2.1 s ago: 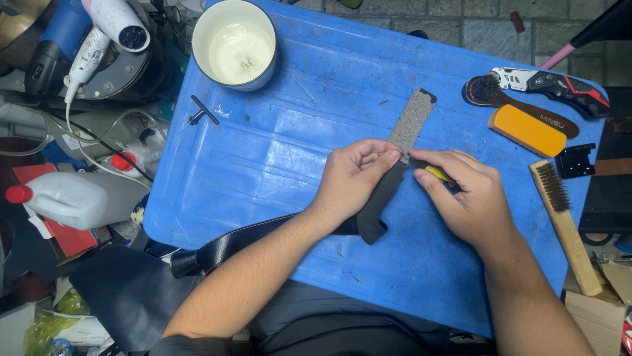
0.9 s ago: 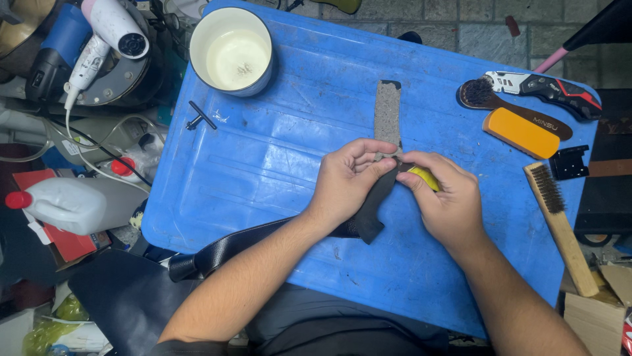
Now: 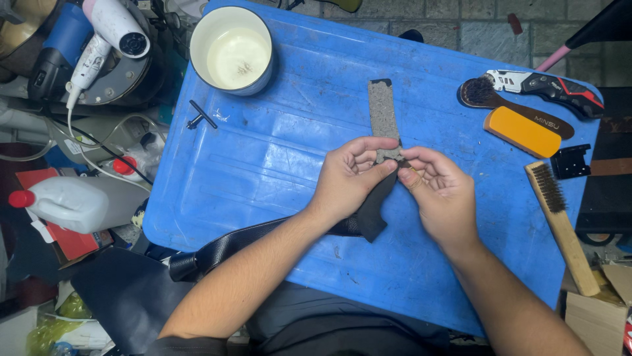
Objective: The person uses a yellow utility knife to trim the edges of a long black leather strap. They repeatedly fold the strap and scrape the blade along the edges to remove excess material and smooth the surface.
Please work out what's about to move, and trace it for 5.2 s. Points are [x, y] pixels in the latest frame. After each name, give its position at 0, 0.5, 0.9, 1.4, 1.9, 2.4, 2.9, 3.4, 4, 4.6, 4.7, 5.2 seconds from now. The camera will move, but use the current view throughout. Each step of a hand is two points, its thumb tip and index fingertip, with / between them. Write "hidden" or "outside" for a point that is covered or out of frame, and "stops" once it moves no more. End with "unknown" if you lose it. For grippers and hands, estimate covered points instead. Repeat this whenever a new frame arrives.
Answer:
long black leather strap: [352, 226] [346, 227] [346, 227] [348, 226] [350, 226] [352, 228] [354, 224] [362, 224] [360, 221] [369, 225] [369, 225] [361, 221]
yellow utility knife: [424, 176] [426, 176] [419, 175] [423, 177] [420, 174] [425, 175] [474, 154] stops
left hand: [391, 165]/[395, 144] [390, 165]/[396, 143] [392, 168]/[398, 146] [390, 166]/[397, 143] [390, 166]/[399, 146] [393, 164]/[400, 143] [394, 156]/[399, 146] [395, 173]/[397, 156] [373, 145]/[370, 132] [401, 184]/[398, 166] [401, 182]/[396, 163] [396, 176]/[377, 154]
right hand: [403, 173]/[403, 152] [403, 179]/[408, 156] [403, 177]/[406, 160] [403, 174]/[405, 154] [399, 179]/[403, 156] [403, 175]/[408, 155] [405, 177]/[407, 161] [407, 174]/[406, 164] [411, 172]/[399, 173] [401, 184]/[401, 181] [401, 185]/[400, 181] [402, 188]/[395, 175]

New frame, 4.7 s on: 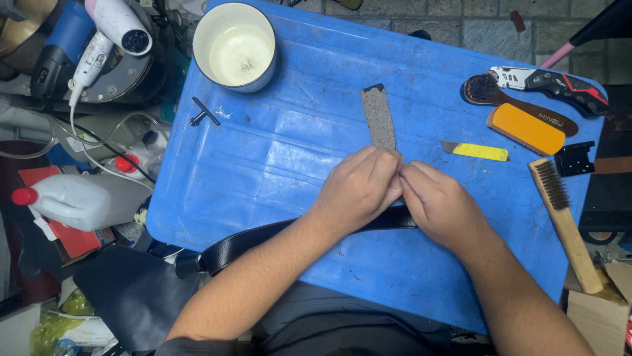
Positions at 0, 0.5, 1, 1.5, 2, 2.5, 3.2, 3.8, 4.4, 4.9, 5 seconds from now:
left hand: [401, 179]/[396, 161] [396, 174]/[377, 152] [388, 152]/[389, 151] [397, 162]/[397, 154] [386, 161]/[387, 160] [399, 161]/[397, 149] [395, 160]/[397, 152] [389, 161]/[393, 156] [397, 169]/[397, 161] [395, 166]/[392, 161] [394, 162]/[393, 160]
right hand: [401, 183]/[400, 179] [402, 186]/[395, 173] [408, 175]/[403, 165] [405, 172]/[404, 162] [399, 179]/[398, 170] [408, 171]/[401, 162] [408, 170]/[401, 160] [406, 178]/[395, 173] [406, 176]/[396, 174] [408, 180]/[395, 179] [408, 180]/[397, 179]

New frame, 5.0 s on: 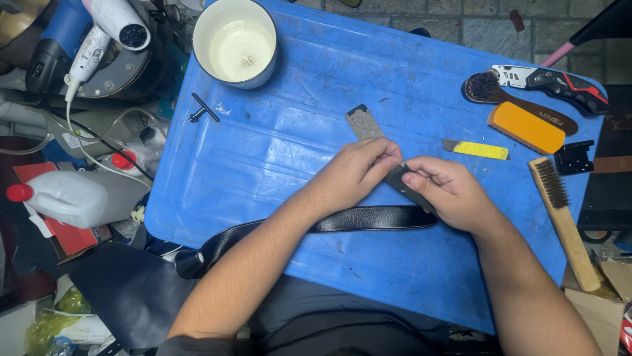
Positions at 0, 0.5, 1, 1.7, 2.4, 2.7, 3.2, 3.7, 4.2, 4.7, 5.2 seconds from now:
long black leather strap: [359, 218] [359, 218] [358, 219] [349, 225] stops
yellow utility knife: [476, 149] [476, 149] [476, 149] [501, 151] [431, 185] [424, 183] stops
left hand: [395, 161]/[394, 160] [394, 159]/[395, 162] [393, 147]/[391, 142] [383, 149]/[384, 142] [394, 155]/[387, 152] [391, 155]/[383, 153] [387, 150]/[380, 150] [389, 151]/[382, 149] [388, 150]/[381, 151] [391, 157]/[383, 147] [388, 156]/[383, 152]
right hand: [409, 180]/[397, 179] [409, 184]/[396, 185] [411, 173]/[399, 171] [430, 168]/[436, 157] [412, 187]/[415, 164] [404, 186]/[409, 161] [401, 183]/[403, 159] [409, 180]/[406, 157] stops

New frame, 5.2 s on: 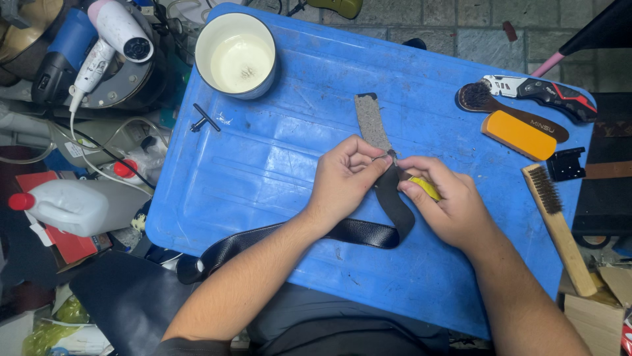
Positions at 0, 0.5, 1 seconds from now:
left hand: [385, 162]/[380, 158] [382, 160]/[378, 158] [387, 166]/[374, 143]

